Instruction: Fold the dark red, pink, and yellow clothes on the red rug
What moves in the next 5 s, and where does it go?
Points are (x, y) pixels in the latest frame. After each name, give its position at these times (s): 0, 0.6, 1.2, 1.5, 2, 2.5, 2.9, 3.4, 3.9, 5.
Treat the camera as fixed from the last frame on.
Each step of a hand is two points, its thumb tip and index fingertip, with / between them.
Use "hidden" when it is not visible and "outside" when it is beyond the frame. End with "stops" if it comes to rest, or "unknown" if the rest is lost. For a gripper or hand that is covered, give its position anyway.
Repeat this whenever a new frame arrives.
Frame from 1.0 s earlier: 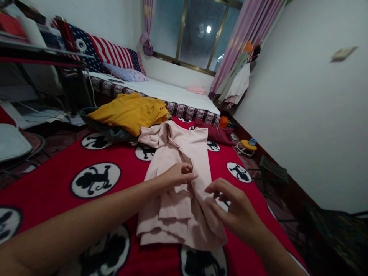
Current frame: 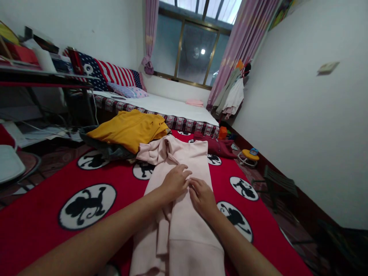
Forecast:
pink sweatshirt: (181, 192) (183, 180) (182, 180) (179, 176) (183, 181) (184, 181) (182, 180) (180, 185) (178, 190) (181, 189)
left hand: (188, 180)/(193, 176) (192, 185)/(196, 185) (193, 188)/(201, 189) (190, 185)/(196, 184) (188, 183)/(195, 183) (190, 186)/(195, 188) (190, 188)/(195, 189) (186, 178)/(193, 179) (144, 153)/(138, 150) (181, 144)/(182, 133)
right hand: (191, 188)/(186, 183) (204, 147)/(206, 139) (209, 142)/(211, 143) unknown

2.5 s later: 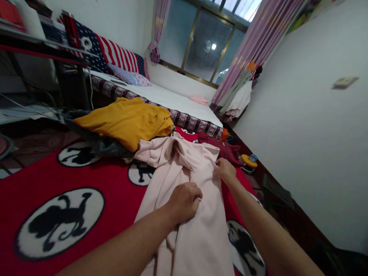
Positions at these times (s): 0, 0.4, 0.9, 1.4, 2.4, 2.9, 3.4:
pink sweatshirt: (186, 189) (184, 186) (183, 194) (180, 200) (199, 223) (185, 204) (187, 204)
left hand: (195, 199)/(202, 202) (196, 201)/(201, 203) (192, 188)/(199, 191) (144, 152)/(137, 148) (204, 155)/(205, 140) (187, 186)/(201, 183) (171, 191)/(184, 186)
right hand: (216, 167)/(216, 165) (206, 155)/(209, 152) (192, 170)/(191, 164) (192, 175)/(192, 168) unknown

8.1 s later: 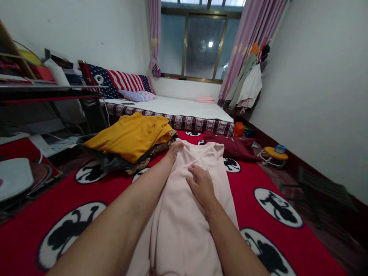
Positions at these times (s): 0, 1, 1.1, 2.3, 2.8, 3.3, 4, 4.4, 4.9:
pink sweatshirt: (187, 198) (187, 199) (186, 198) (187, 221) (189, 219) (196, 169) (196, 167) (195, 170) (197, 171)
left hand: (186, 144)/(182, 146) (190, 147)/(189, 141) unknown
right hand: (188, 177)/(187, 169) (188, 176)/(187, 169) (188, 176)/(187, 169) (233, 256)/(211, 239) outside/(201, 250) (234, 166)/(224, 157) (212, 174)/(223, 167) (221, 174)/(217, 168) (223, 174)/(226, 165)

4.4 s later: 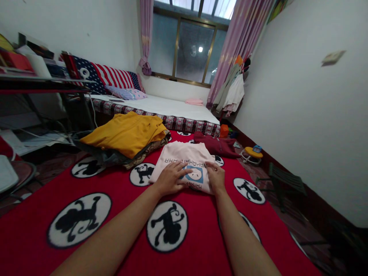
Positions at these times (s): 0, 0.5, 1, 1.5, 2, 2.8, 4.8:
pink sweatshirt: (187, 164) (189, 165) (186, 166) (186, 166) (187, 167) (186, 167) (216, 141)
left hand: (188, 186)/(193, 171) (187, 169)/(186, 168) (165, 164)/(168, 165) (188, 171)/(187, 159) (189, 162)/(187, 158) (174, 164)/(170, 155) (157, 158)/(161, 161)
right hand: (208, 166)/(205, 162) (210, 167)/(213, 160) (212, 168)/(207, 161) (191, 164)/(194, 154) (192, 156)/(193, 154) (197, 165)/(201, 158) (223, 137)/(229, 132)

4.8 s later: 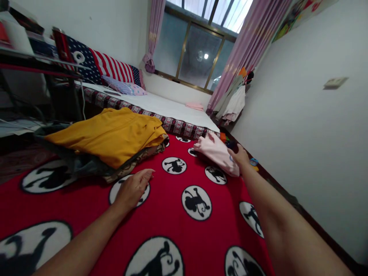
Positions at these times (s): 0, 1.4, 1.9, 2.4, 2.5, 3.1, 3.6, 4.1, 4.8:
pink sweatshirt: (219, 153) (232, 174) stops
yellow long-sleeved top: (114, 135) (114, 135) (114, 135) (135, 140) (137, 130) (209, 224) (173, 217) (170, 217) (171, 229)
left hand: (150, 171)/(154, 173) (151, 177)/(155, 180) (129, 149)/(131, 137) (152, 123)/(149, 124) (181, 135)/(182, 135) (193, 212)/(187, 187) (117, 175)/(117, 171) (127, 178)/(130, 173) (162, 184)/(147, 166)
right hand: (228, 150)/(234, 145) (202, 189)/(208, 181) (202, 198)/(207, 188) (207, 195)/(210, 188) (226, 195)/(224, 189) (244, 204)/(241, 195) (269, 216)/(256, 202) (160, 227)/(173, 191) (152, 255)/(157, 261)

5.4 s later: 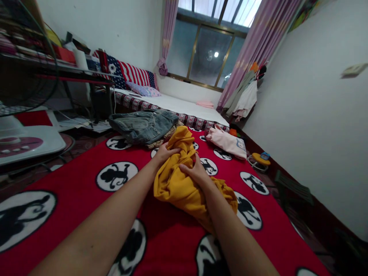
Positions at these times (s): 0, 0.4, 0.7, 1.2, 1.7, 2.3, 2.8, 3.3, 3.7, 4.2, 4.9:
yellow long-sleeved top: (187, 182) (206, 160) (207, 162) (212, 166) (210, 166) (203, 167) (206, 166) (188, 160) (188, 161) (197, 159) (209, 170)
left hand: (180, 149)/(178, 143) (170, 142)/(168, 137) (175, 146)/(173, 143) (182, 153)/(185, 151) (190, 144)/(190, 135) (199, 154)/(201, 150) (201, 172)/(201, 170) unknown
right hand: (179, 165)/(186, 153) (215, 140)/(223, 136) (205, 158)/(215, 149) (238, 151)/(235, 150) (237, 143)/(235, 139) (208, 163)/(212, 153) (241, 153)/(244, 146) (207, 156)/(205, 158) (219, 168)/(224, 172) (236, 149)/(237, 146) (268, 141)/(277, 138)

